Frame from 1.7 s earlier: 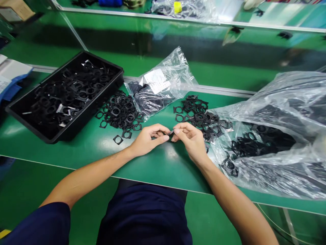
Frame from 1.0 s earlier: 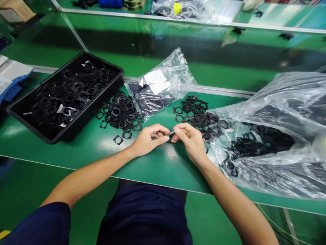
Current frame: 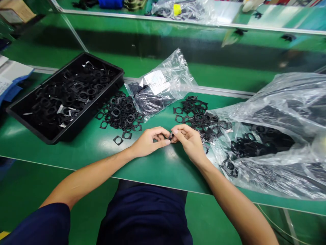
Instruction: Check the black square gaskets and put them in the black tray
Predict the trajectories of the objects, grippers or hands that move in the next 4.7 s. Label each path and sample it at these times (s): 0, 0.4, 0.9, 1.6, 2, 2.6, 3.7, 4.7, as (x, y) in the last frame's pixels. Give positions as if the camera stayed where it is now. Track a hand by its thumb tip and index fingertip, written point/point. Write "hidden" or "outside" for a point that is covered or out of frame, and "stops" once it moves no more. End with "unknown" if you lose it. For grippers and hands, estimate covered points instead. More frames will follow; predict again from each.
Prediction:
left hand: (173, 141)/(170, 139) (172, 143)/(170, 140) (172, 144)/(170, 141) (171, 146)/(169, 142) (169, 134)/(169, 133) (166, 128)/(164, 129) (166, 128)/(166, 129) (165, 133)/(164, 132)

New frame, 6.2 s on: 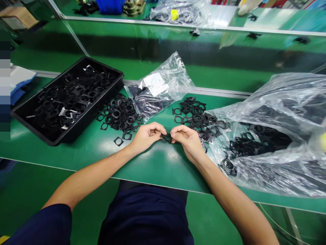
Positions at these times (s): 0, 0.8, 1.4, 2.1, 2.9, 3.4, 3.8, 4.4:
right hand: (169, 133)/(172, 133) (168, 134)/(170, 133) (164, 136)/(167, 138) stops

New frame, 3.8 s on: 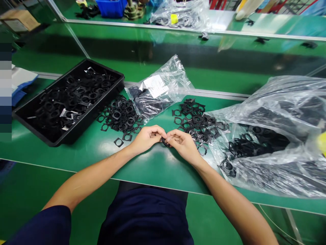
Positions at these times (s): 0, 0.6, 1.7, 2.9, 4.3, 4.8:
black square gasket: (166, 142) (166, 141) (165, 141) (165, 142) (166, 137) (168, 135)
left hand: (162, 136)/(165, 138) (162, 136)/(165, 138) (163, 137)/(165, 138) (163, 137)/(166, 138) (165, 135)/(167, 131) (164, 132)/(164, 132)
right hand: (164, 138)/(166, 138) (164, 138)/(166, 138) (163, 139)/(165, 139) (163, 139)/(165, 139) (167, 134)/(170, 134) (172, 132)/(169, 133)

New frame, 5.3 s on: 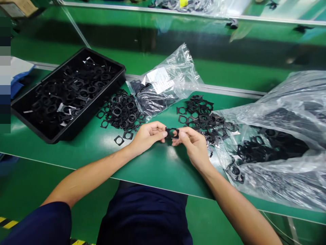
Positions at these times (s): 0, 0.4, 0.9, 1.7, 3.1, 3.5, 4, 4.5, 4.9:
black square gasket: (172, 133) (171, 136) (170, 135) (154, 112) hidden hidden hidden hidden hidden
thin black square gasket: hidden hidden hidden hidden hidden (120, 105) (168, 127) (170, 133) (171, 134)
black square gasket with tabs: hidden hidden hidden hidden (184, 133) (177, 135) (178, 127) (174, 131) (174, 134)
left hand: (171, 133)/(165, 133) (171, 133)/(168, 133) (171, 137)/(168, 133) (150, 113)/(153, 106) (120, 111)/(130, 111) (121, 103)/(123, 102) (169, 124)/(166, 122) (168, 131)/(168, 130) (169, 133)/(170, 133)
right hand: (178, 131)/(176, 135) (172, 134)/(173, 133) (173, 136)/(174, 133) (173, 134)/(174, 128) (181, 131)/(174, 128) (178, 133)/(173, 132) (179, 131)/(179, 127) (173, 134)/(168, 132) (177, 131)/(175, 130)

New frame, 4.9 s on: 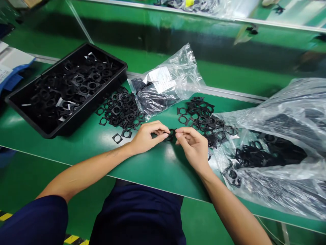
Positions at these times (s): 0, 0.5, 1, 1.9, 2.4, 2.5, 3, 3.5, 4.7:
thin black square gasket: (170, 135) (160, 122) (164, 126) (168, 131) (167, 133) (168, 133) (168, 134) (170, 133) (171, 135)
left hand: (168, 133)/(169, 134) (160, 118)/(159, 119) (164, 123)/(163, 121) (166, 128)/(166, 128) (166, 128)/(165, 129) (165, 129)/(165, 129) (166, 130)/(165, 130) (166, 132)/(165, 128) (167, 134)/(165, 134)
right hand: (176, 132)/(174, 131) (170, 137)/(166, 131) (181, 127)/(179, 133) (172, 133)/(173, 131) (170, 136)/(172, 133) (171, 136)/(172, 133) (171, 136)/(172, 133) (172, 136)/(174, 134) (172, 137)/(176, 137)

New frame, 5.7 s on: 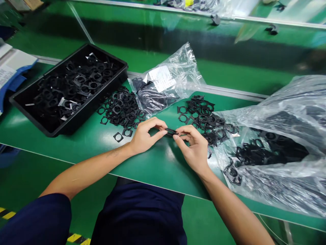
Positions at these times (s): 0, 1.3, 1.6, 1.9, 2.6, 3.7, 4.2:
left hand: (167, 131)/(165, 130) (171, 130)/(168, 131) (171, 135)/(170, 133) (169, 137)/(167, 135) (172, 135)/(171, 130) stops
right hand: (173, 135)/(175, 132) (174, 133)/(178, 133) (176, 132)/(180, 133) (175, 133)/(179, 134) (172, 133)/(174, 129) (175, 132)/(172, 139) (176, 131)/(173, 138)

